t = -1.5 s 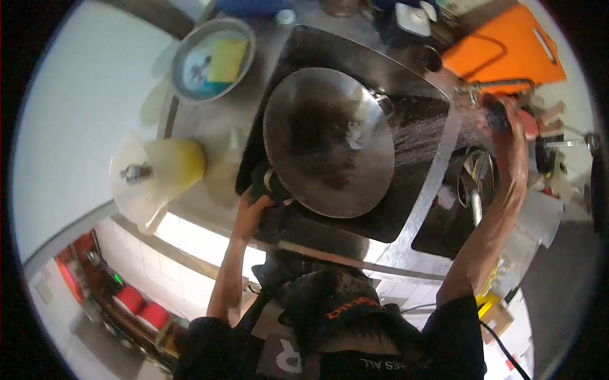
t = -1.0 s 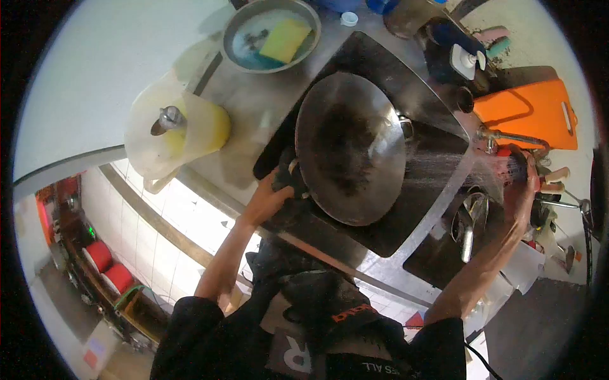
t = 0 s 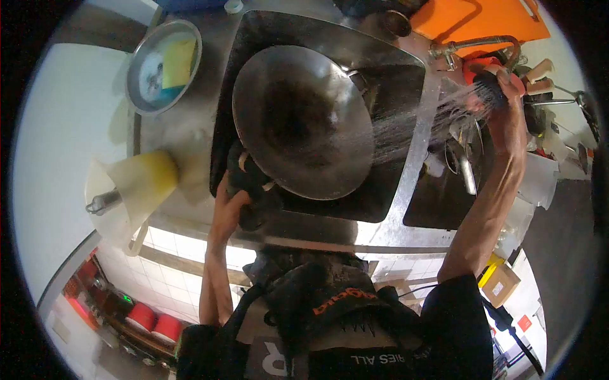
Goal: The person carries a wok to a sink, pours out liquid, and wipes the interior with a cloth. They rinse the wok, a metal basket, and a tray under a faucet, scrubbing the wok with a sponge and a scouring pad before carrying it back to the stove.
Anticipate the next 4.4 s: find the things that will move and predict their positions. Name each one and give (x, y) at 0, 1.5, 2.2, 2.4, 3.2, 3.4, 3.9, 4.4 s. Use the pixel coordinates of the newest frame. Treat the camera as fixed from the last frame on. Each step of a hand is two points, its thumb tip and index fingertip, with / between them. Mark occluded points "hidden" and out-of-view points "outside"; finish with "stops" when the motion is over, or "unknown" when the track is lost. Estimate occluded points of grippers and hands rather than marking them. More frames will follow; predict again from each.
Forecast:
flexible faucet with spray head: (490, 88) (489, 93) (474, 81) (474, 81) (473, 82) (474, 85) (495, 104) (496, 100)
right hand: (504, 74)/(478, 68) (509, 86)/(478, 74) (511, 94)/(476, 58) (509, 98)/(477, 57) (499, 96)/(477, 62) (497, 99)/(478, 67) (517, 117)/(493, 83) (332, 155)/(324, 147)

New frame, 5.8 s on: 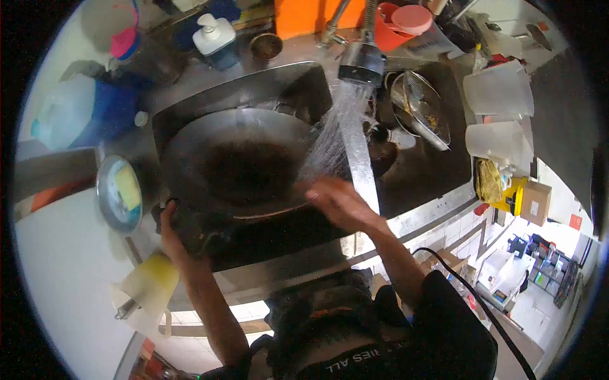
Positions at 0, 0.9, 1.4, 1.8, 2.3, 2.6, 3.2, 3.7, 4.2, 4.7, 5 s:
large steel wok with scorched center: (245, 166) (252, 162) (253, 169) (258, 169) (271, 204) (249, 230) (255, 282) (323, 246) (328, 227) (321, 210) (321, 216)
dark green cloth: (195, 228) (195, 222) (220, 247) (234, 251) (234, 302) (228, 351) outside (220, 316) (230, 303) (226, 294) (229, 304)
left hand: (170, 205)/(178, 197) (162, 199)/(171, 185) (194, 225)/(202, 212) (212, 234)/(218, 221) (212, 294)/(222, 261) (196, 352)/(194, 315) outside/(170, 364) (204, 317)/(192, 297) (209, 296)/(216, 296) (205, 287)/(210, 286) (209, 296)/(214, 290)
right hand: (311, 199)/(305, 187) (301, 182)/(304, 192) (284, 211)/(282, 207) (272, 222)/(261, 210) (290, 214)/(281, 199) (292, 173)/(293, 157) (346, 164)/(345, 149) (426, 175)/(425, 160) (429, 170)/(430, 156) (341, 152)/(352, 122) (257, 168)/(258, 133)

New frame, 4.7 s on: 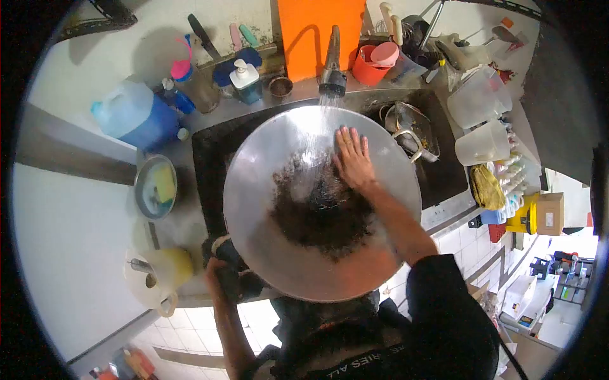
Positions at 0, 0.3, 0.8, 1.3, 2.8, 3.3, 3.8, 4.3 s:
large steel wok with scorched center: (322, 203) (319, 202) (319, 201) (321, 201) (290, 263) (205, 291) (234, 277) (287, 295)
dark green cloth: (234, 273) (235, 275) (234, 273) (235, 273) (201, 373) outside outside outside
left hand: (217, 263)/(221, 264) (219, 263)/(225, 261) (213, 259)/(219, 264) (215, 257)/(221, 264) (162, 369)/(166, 348) unknown
right hand: (334, 156)/(340, 132) (272, 165)/(273, 139) (317, 237)/(300, 222) (303, 240)/(291, 218) (340, 165)/(334, 162) (266, 216)/(263, 222) (274, 222)/(269, 222) (276, 227)/(271, 218)

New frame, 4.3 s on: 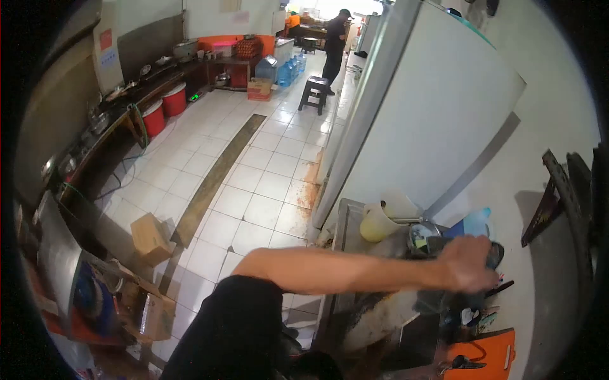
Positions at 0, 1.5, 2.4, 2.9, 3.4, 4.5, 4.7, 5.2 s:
large steel wok with scorched center: (388, 321) (344, 226) (193, 180) (184, 103) (139, 97) (85, 117) (77, 120) (69, 124)
dark green cloth: (455, 290) (328, 175) (178, 134) (155, 104) (113, 102) (71, 123) (66, 127) (66, 129)
left hand: (491, 275)/(477, 258) (366, 179)/(358, 192) (180, 111)/(194, 114) (158, 90)/(164, 90) (114, 94)/(116, 97) (70, 122)/(70, 123) (65, 126)/(65, 128) (65, 128)/(65, 132)
right hand: (392, 321)/(390, 319) (350, 236)/(357, 239) (229, 158)/(241, 161) (194, 110)/(201, 111) (158, 95)/(163, 95) (103, 101)/(106, 103) (90, 104)/(93, 105) (72, 113)/(75, 114)

